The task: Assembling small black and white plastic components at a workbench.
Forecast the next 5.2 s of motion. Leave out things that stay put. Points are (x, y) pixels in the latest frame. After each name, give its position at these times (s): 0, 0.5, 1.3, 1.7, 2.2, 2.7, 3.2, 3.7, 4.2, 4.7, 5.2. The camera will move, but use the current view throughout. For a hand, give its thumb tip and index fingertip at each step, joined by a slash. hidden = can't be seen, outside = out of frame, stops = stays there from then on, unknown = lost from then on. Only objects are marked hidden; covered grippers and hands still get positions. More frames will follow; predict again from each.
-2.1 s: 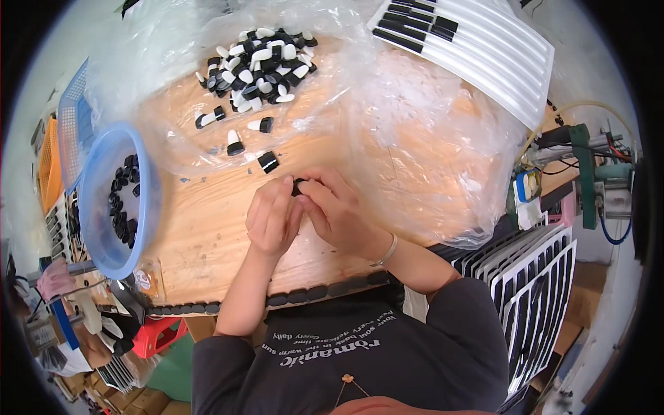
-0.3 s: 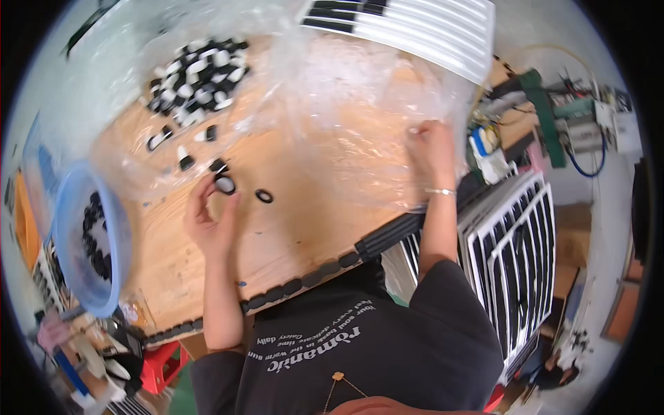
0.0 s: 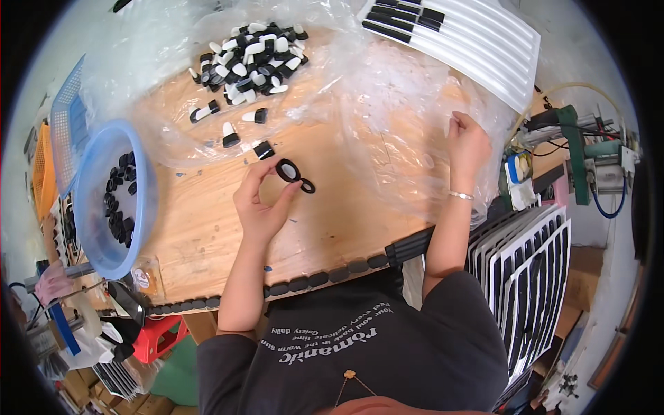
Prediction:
black oval cap with white tab: (288, 170) (284, 176) (283, 181) (290, 186) (290, 180) (277, 170) (267, 167) (287, 169) (298, 170) (309, 190) (299, 170)
black oval plastic collar: (307, 186) (307, 186) hidden hidden hidden (304, 185) (276, 179) stops
left hand: (293, 184)/(276, 158) (295, 185)/(271, 164) (293, 188)/(272, 171) (296, 187)/(281, 172) (297, 186)/(280, 171) (287, 178)/(267, 160) (274, 177)/(257, 156) (290, 181)/(275, 159) (302, 182)/(291, 163) (314, 196)/(305, 173) (303, 178)/(292, 161)
right hand: (456, 122)/(456, 115) (434, 104)/(439, 101) (298, 195)/(297, 182) (293, 188)/(284, 172) (293, 176)/(285, 172) (305, 182)/(307, 178) (342, 139)/(348, 141) (387, 123)/(392, 122) (316, 163)/(310, 156) (310, 188)/(310, 177) (304, 178)/(300, 165)

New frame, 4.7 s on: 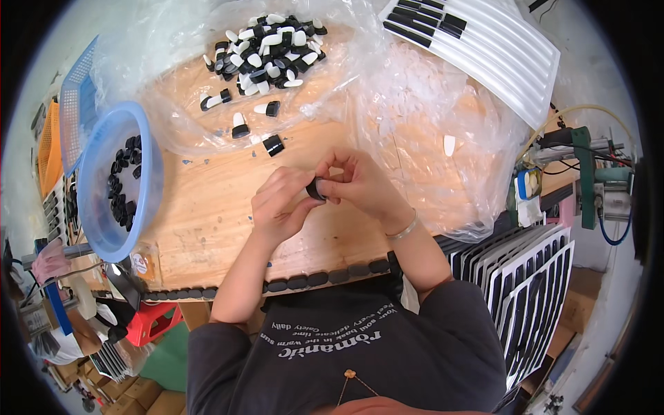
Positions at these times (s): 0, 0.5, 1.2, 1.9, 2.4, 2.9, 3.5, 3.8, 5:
black oval cap with white tab: (316, 189) (308, 167) (314, 165) hidden hidden hidden hidden hidden hidden
left hand: (321, 195)/(314, 171) (312, 176)/(302, 157) (292, 170)/(296, 170) (303, 280)/(308, 270) (370, 304)/(392, 300) (244, 145)/(248, 134) (220, 140)/(213, 125) (224, 140)/(219, 127) (275, 174)/(270, 160)
right hand: (318, 187)/(319, 175) (312, 176)/(310, 162) (318, 173)/(315, 158) (289, 111)/(294, 90) (291, 78)/(290, 66) (225, 92)/(227, 89) (216, 132)/(213, 125) (228, 110)/(222, 105) (385, 79)/(390, 72)

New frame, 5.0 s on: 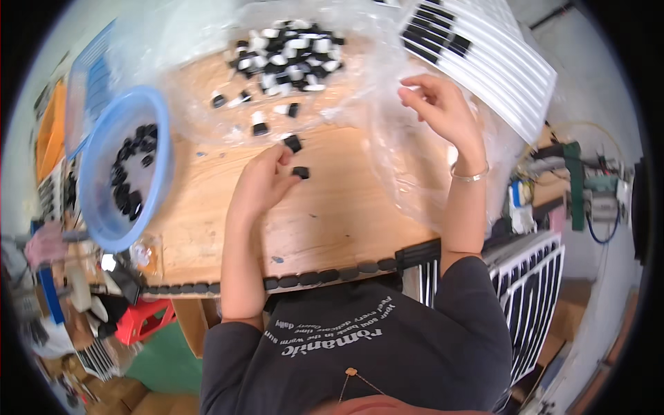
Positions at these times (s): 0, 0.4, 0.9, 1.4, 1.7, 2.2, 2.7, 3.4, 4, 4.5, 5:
black oval plastic collar: (300, 172) (302, 172) (310, 166) (323, 161) (329, 158) (329, 165) (338, 160) (331, 167) stops
white plastic tab: (452, 156) (449, 151) (330, 163) (336, 164) (347, 156) (346, 162) (354, 162) (340, 166) (314, 173) stops
left hand: (291, 174)/(287, 160) (293, 173)/(299, 170) (317, 174)/(314, 153) (324, 173)/(319, 152) (319, 167)/(314, 153) (325, 175)/(321, 160) (324, 173)/(323, 166) (319, 169)/(320, 165) (320, 171)/(321, 171) (318, 174)/(321, 170) (315, 173)/(317, 165)
right hand: (403, 92)/(405, 85) (444, 151)/(456, 149) (337, 165)/(334, 157) (330, 173)/(325, 161) (337, 165)/(331, 156) (340, 169)/(335, 160) (337, 173)/(332, 158) (337, 178)/(346, 164) (333, 181)/(339, 171) stops

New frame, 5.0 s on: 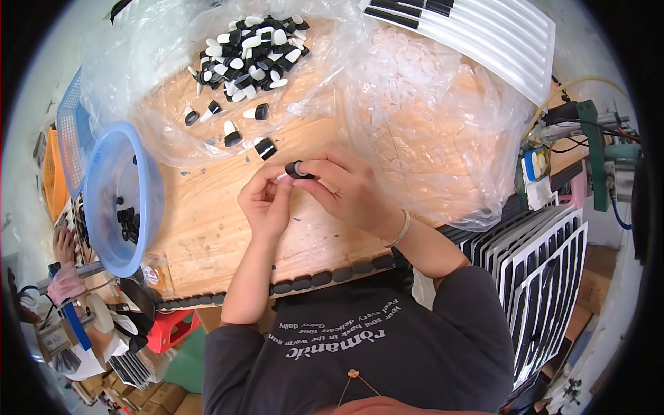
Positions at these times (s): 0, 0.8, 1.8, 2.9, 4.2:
black oval plastic collar: (298, 170) (295, 170) (205, 166) (259, 161) (279, 173)
white plastic tab: (282, 176) hidden (201, 166) (259, 162) hidden
left hand: (289, 176)/(289, 168) (298, 179)/(287, 159) (212, 175)/(194, 152) (269, 174)/(250, 148) (287, 175)/(266, 158)
right hand: (302, 182)/(303, 170) (302, 184)/(301, 175) (471, 130)/(471, 124) (466, 156)/(471, 149) (291, 171)/(279, 159)

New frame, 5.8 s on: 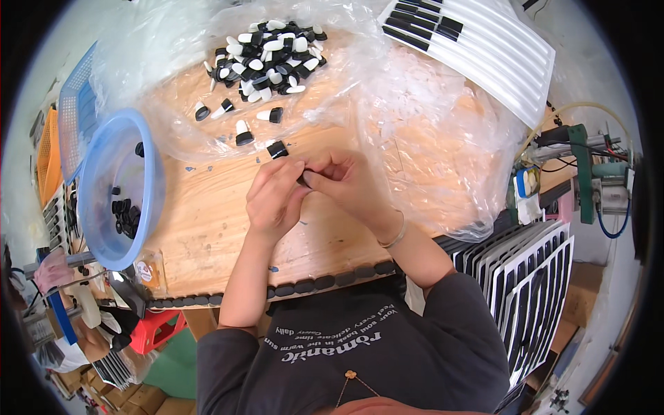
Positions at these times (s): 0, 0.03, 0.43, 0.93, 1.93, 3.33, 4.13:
black oval plastic collar: (306, 178) (304, 179) (307, 178) (305, 179) (305, 167) (308, 167) (312, 165)
left hand: (309, 182)/(302, 163) (308, 182)/(302, 162) (308, 182)/(301, 161) (307, 182)/(300, 162) (303, 175)/(291, 152) (278, 160)/(289, 165) (310, 176)/(294, 151)
right hand: (306, 177)/(309, 174) (306, 176)/(308, 173) (308, 178)/(305, 172) (305, 179)/(308, 175) (310, 170)/(306, 162) (315, 167)/(299, 154) (315, 165)/(305, 154)

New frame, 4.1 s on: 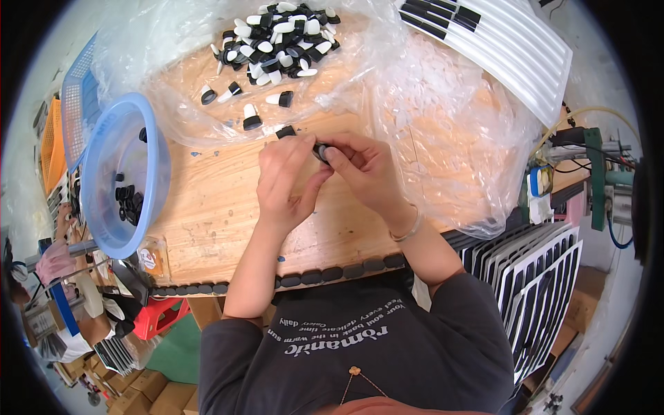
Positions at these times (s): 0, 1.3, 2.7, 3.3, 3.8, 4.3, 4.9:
black oval plastic collar: (323, 153) (304, 156) (324, 158) (328, 170) (331, 146) (333, 154) (335, 135)
white plastic tab: hidden (303, 155) hidden hidden (316, 151) (318, 158) (321, 144)
left hand: (320, 165)/(305, 138) (313, 164)/(299, 135) (325, 168)/(316, 148) (330, 178)/(323, 156) (322, 159)/(313, 134) (307, 154)/(308, 152) (276, 137)/(277, 128)
right hand: (327, 153)/(316, 142) (321, 156)/(308, 149) (337, 168)/(338, 160) (326, 170)/(322, 154) (332, 155)/(326, 136) (332, 162)/(327, 144) (335, 143)/(332, 125)

